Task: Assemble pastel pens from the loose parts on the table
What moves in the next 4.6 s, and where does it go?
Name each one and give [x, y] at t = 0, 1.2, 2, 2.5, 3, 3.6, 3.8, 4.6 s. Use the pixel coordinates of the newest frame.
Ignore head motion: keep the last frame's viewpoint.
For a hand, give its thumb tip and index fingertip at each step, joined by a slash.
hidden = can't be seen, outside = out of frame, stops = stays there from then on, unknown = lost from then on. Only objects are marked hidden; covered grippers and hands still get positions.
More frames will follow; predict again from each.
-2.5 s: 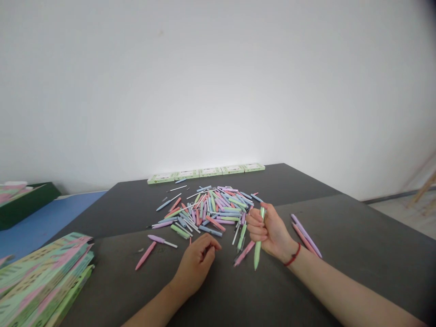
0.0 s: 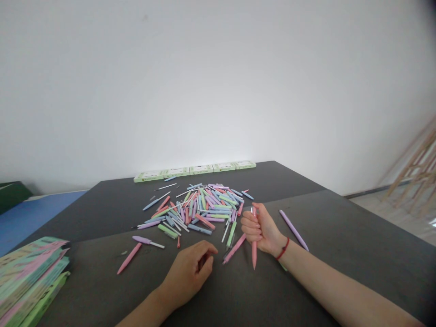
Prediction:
green pen: [283, 266] [283, 266] [278, 244] [267, 237] stops
coral pink pen: [254, 239] [278, 221] [274, 228] [278, 240] stops
purple pen: [294, 230] [294, 230] [294, 230] [294, 221] hidden [254, 252] [253, 248] [252, 249]
right hand: [251, 204]/[258, 222] [270, 225]/[265, 209] [269, 226]/[270, 220] [273, 204]/[270, 203] [243, 202]/[237, 215] [253, 204]/[262, 220] [254, 201]/[262, 221] [250, 204]/[258, 223]

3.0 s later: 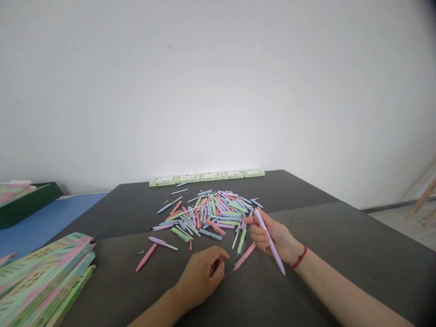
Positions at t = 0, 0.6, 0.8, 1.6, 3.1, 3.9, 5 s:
purple pen: [270, 241] [276, 245] [275, 243] [274, 243] [308, 283] [284, 259] [284, 259]
pink pen: [245, 255] [245, 255] [245, 255] [245, 255] [245, 255] [277, 265] hidden
right hand: [254, 209]/[249, 221] [264, 211]/[274, 228] [266, 208]/[273, 229] [262, 211]/[270, 231] [271, 230]/[268, 231] [272, 250]/[272, 256] [267, 244]/[261, 245]

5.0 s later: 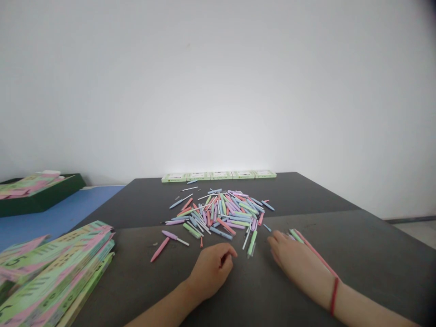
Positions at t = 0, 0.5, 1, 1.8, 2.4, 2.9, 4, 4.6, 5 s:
pink upper pen barrel with clear clip: [228, 228] [226, 226] [240, 273] [237, 237] [232, 245] [240, 237] [236, 243] [232, 250] [230, 254]
right hand: [279, 247]/[272, 248] [230, 227]/[233, 227] [247, 280]/[249, 281] [237, 246]/[240, 252] [238, 238]/[238, 240] [247, 227]/[247, 234] [239, 241]/[237, 246] [234, 248]/[233, 254] [233, 248]/[233, 256]

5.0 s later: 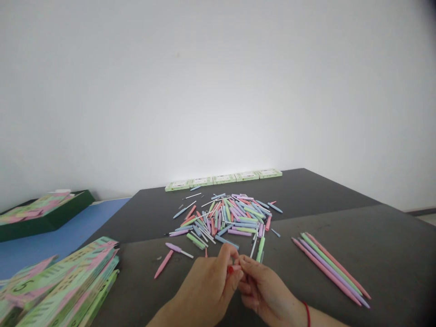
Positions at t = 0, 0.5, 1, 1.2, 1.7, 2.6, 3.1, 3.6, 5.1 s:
pink upper pen barrel with clear clip: [234, 268] [228, 257] [232, 262] [234, 263] [234, 263] [235, 262] [240, 272] [258, 294] [274, 302]
small pink pen plunger: [272, 203] [272, 203] [271, 198] [270, 196] [230, 237] [229, 252] hidden hidden hidden
left hand: [239, 268]/[239, 263] [231, 254]/[240, 261] [234, 257]/[243, 269] [235, 258]/[243, 270] [235, 259]/[242, 269] [234, 258]/[239, 272] [244, 271]/[238, 273] [235, 269]/[241, 266] [238, 273]/[246, 277]
right hand: [238, 260]/[239, 268] [245, 246]/[243, 256] [267, 204]/[267, 200] [266, 203]/[266, 199] [231, 236]/[232, 237] [233, 251]/[226, 249] [243, 280]/[242, 282] [270, 305]/[266, 306] [262, 223]/[259, 224]

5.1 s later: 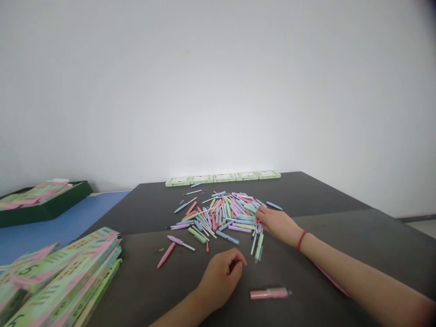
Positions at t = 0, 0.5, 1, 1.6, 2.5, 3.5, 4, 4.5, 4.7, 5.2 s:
pink lower pen barrel: hidden hidden hidden hidden [216, 229] [229, 248] [232, 253] [231, 251] [230, 251] hidden
left hand: [238, 266]/[244, 269] [234, 260]/[240, 263] [235, 263]/[244, 266] [236, 264]/[245, 266] [221, 237]/[220, 235] [232, 249]/[237, 259] [230, 261]/[232, 262] [229, 259]/[232, 259] [229, 258]/[231, 259] unknown
right hand: [261, 221]/[258, 221] [237, 237]/[235, 234] [210, 208]/[210, 208] [202, 212]/[201, 207] [220, 226]/[221, 231] [224, 214]/[223, 218] [193, 218]/[192, 213] [197, 216]/[196, 212] [202, 216]/[203, 217] [210, 219]/[212, 222]

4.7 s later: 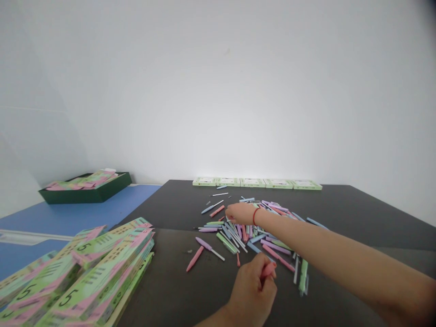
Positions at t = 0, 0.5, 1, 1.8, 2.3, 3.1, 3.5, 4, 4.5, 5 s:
pink lower pen barrel: [268, 270] hidden hidden [256, 268] [254, 275] [258, 275] [257, 274] [256, 272] [269, 279] [271, 269]
white pen refill: hidden [245, 214] [257, 250] [277, 272] [289, 283] [289, 286] [290, 286] [297, 290] [305, 294] [300, 277]
right hand: [231, 221]/[231, 221] [243, 226]/[245, 230] [250, 239]/[254, 240] [282, 279]/[281, 282] [305, 290]/[301, 295] [303, 292]/[301, 301] [301, 293]/[302, 300] [309, 299]/[311, 305] [323, 310]/[320, 315] [307, 290]/[300, 278]

